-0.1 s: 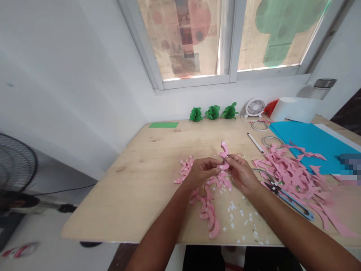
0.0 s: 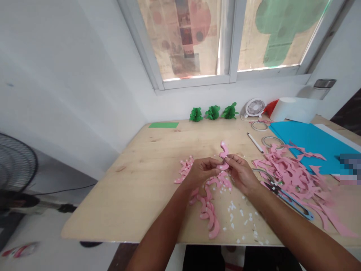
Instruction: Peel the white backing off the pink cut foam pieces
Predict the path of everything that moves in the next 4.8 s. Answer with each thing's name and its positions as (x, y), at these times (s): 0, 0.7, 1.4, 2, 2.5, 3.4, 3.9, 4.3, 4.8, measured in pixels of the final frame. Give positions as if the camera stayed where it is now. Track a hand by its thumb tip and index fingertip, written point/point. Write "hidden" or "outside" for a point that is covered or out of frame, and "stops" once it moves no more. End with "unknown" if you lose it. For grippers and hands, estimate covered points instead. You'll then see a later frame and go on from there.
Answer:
curved pink foam piece: (224, 157) (224, 157) (222, 156) (217, 159) (218, 156) (225, 161) (224, 158) (221, 160) (216, 162)
left hand: (222, 173)/(222, 165) (222, 176)/(223, 162) (219, 164)/(218, 163) (217, 162)/(218, 165) (217, 162)/(218, 163) (227, 160)/(224, 163) (231, 154)/(225, 161) (222, 163)/(219, 166) (216, 166)/(217, 167)
right hand: (226, 159)/(226, 160) (226, 160)/(225, 159) (225, 160)/(224, 159) (220, 164)/(219, 160) (221, 167)/(219, 157) (234, 156)/(223, 157) (226, 163)/(222, 164) (224, 164)/(218, 164) (222, 167)/(219, 166)

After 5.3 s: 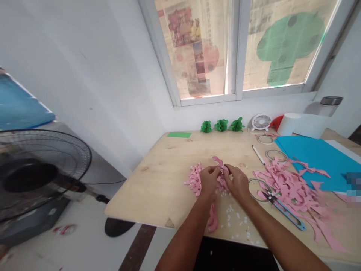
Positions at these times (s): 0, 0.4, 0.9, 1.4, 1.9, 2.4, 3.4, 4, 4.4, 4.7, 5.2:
curved pink foam piece: (221, 166) (218, 167) (217, 170) (219, 169) (219, 168) (220, 174) (224, 174) (224, 174) (230, 167) stops
bunch of pink foam arcs: (213, 218) (213, 218) (213, 218) (213, 218) (213, 218) (213, 218) (213, 218) (212, 197) (217, 194) (220, 193) (226, 190)
left hand: (221, 167)/(222, 169) (219, 169)/(219, 172) (219, 167)/(218, 171) (221, 168)/(222, 168) (216, 170)/(216, 167) (218, 174)/(218, 171) (209, 181)/(210, 179) (211, 196)/(216, 192) (217, 184)/(220, 183) (228, 183)/(225, 177) (224, 182)/(224, 182)
right hand: (225, 171)/(224, 167) (222, 170)/(220, 174) (219, 174)/(217, 176) (220, 174)/(220, 179) (220, 172)/(219, 176) (221, 172)/(219, 172) (224, 170)/(224, 171) (224, 169)/(224, 170) (231, 163)/(232, 165) stops

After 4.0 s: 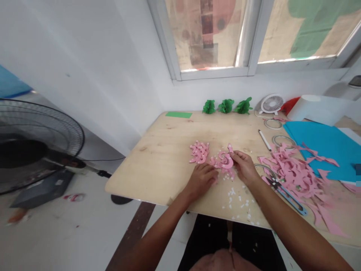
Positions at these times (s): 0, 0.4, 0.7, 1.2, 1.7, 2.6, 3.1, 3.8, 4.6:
curved pink foam piece: (229, 160) (237, 153) (237, 153) (238, 152) (241, 152) (235, 155) stops
bunch of pink foam arcs: (214, 181) (219, 178) (223, 177) (228, 175) (227, 172) (222, 172) (217, 173) (220, 173) (229, 181)
left hand: (213, 180)/(219, 176) (220, 169)/(224, 168) (232, 168)/(229, 162) (227, 167)/(227, 167) (222, 165)/(225, 166) (226, 157)/(223, 155) (222, 154)/(218, 147) (213, 156)/(207, 154) (220, 169)/(222, 167)
right hand: (230, 155)/(229, 155) (239, 149)/(238, 151) (239, 149)/(238, 151) (240, 148)/(239, 151) (244, 147)/(243, 149) (237, 152)/(235, 151) (236, 153)/(233, 152) (236, 150)/(235, 152) (234, 152)/(231, 153)

